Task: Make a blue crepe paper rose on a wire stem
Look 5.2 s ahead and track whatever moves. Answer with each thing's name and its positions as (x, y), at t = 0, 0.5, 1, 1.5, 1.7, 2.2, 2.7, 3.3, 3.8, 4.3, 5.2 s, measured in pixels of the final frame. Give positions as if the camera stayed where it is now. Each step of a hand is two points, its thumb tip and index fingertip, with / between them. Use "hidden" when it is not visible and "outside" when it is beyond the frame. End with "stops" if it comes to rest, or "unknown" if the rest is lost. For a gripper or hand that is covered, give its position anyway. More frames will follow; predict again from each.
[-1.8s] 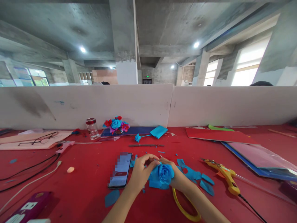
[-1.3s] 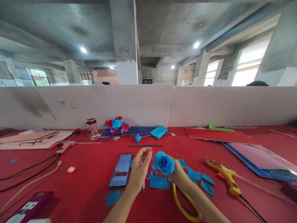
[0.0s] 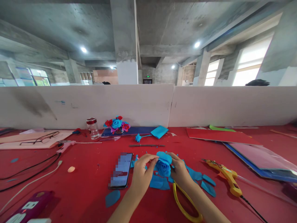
large blue crepe paper rose: (163, 165) (163, 170) (166, 173) (167, 162) (164, 163) (167, 159) (167, 158) (167, 160) (169, 159) (170, 160) (167, 164)
right hand: (166, 163)/(159, 160) (165, 167)/(158, 168) (161, 175)/(163, 178) (167, 164)/(165, 168) (168, 163)/(162, 163) (169, 161)/(165, 164) (171, 161)/(167, 163) (170, 162)/(167, 166) (162, 163)/(162, 165) unknown

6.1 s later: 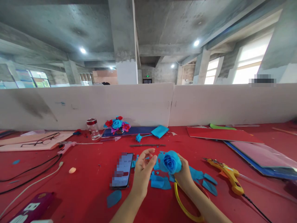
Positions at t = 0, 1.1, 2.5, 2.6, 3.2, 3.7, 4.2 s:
large blue crepe paper rose: hidden (167, 170) (165, 171) (165, 171) (167, 175) (168, 163) (164, 165)
left hand: (156, 156)/(155, 152) (160, 158)/(162, 165) (160, 163)/(160, 168) (160, 162)/(160, 167) (161, 159)/(159, 170) (154, 153)/(157, 153) (161, 162)/(162, 160)

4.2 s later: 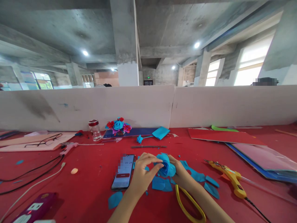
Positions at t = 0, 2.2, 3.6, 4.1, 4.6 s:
large blue crepe paper rose: (166, 166) (162, 176) (163, 179) (163, 176) (164, 167)
left hand: (162, 164)/(163, 162) (163, 169)/(163, 174) (162, 166)/(162, 168) (158, 159)/(160, 156) (156, 159)/(157, 157)
right hand: (164, 169)/(160, 171) (163, 174)/(161, 176) (162, 181)/(161, 183) (165, 180)/(162, 178) (167, 170)/(167, 174)

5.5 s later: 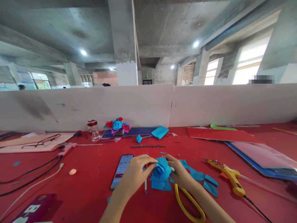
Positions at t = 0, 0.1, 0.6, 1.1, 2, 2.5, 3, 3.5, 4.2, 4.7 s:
large blue crepe paper rose: (161, 169) (161, 171) (162, 174) (163, 176) (165, 176) (165, 174) (165, 174) (164, 180) (162, 185) (160, 188)
left hand: (157, 165)/(160, 164) (158, 165)/(160, 167) (159, 164)/(160, 170) (161, 164)/(158, 170) (160, 169)/(163, 171) (161, 166)/(159, 171) (158, 169)/(164, 167) (159, 176)/(169, 177) (162, 182)/(167, 184) (165, 180)/(160, 181)
right hand: (167, 170)/(161, 173) (166, 170)/(161, 173) (162, 174)/(162, 179) (163, 177)/(167, 183) (163, 175)/(168, 181) (164, 174)/(165, 178) (164, 175)/(165, 179) (163, 180)/(162, 180) (164, 183)/(165, 189) (163, 184)/(160, 187)

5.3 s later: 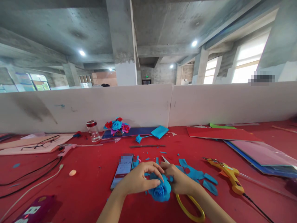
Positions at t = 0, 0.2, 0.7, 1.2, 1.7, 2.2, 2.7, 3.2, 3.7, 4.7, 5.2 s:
large blue crepe paper rose: (161, 188) (158, 188) (158, 188) (158, 186) (164, 157) (168, 160) (168, 163) (168, 162) (167, 165) stops
left hand: (159, 184)/(165, 184) (156, 186)/(165, 186) (157, 189)/(166, 190) (165, 186)/(163, 184) (150, 156)/(150, 157) (169, 169)/(168, 166) (164, 169)/(165, 174) (164, 164)/(163, 170) (159, 158)/(159, 168) (162, 162)/(157, 155) (161, 160)/(162, 165)
right hand: (160, 184)/(164, 189) (162, 184)/(161, 188) (163, 183)/(161, 187) (163, 181)/(160, 186) (169, 162)/(166, 165) (169, 162)/(168, 163) (168, 164)/(167, 166) (168, 166)/(168, 169) (167, 169)/(168, 170) (166, 162)/(165, 161) (168, 163)/(166, 164)

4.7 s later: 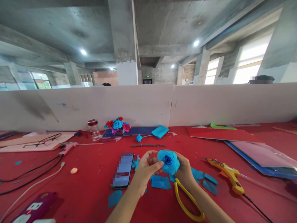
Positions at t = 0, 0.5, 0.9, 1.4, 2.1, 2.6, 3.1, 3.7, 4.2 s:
left hand: (163, 161)/(157, 155) (162, 159)/(162, 164) (161, 157)/(160, 164) (165, 164)/(160, 153) (162, 160)/(160, 154) (162, 160)/(158, 153) (165, 164)/(162, 157) (159, 160)/(158, 158) (156, 156)/(158, 159)
right hand: (167, 162)/(166, 160) (168, 162)/(166, 163) (168, 163)/(171, 169) (169, 165)/(172, 167) (166, 166)/(170, 169) (166, 164)/(165, 164) (168, 162)/(165, 160) (172, 164)/(169, 166) (167, 162)/(164, 164)

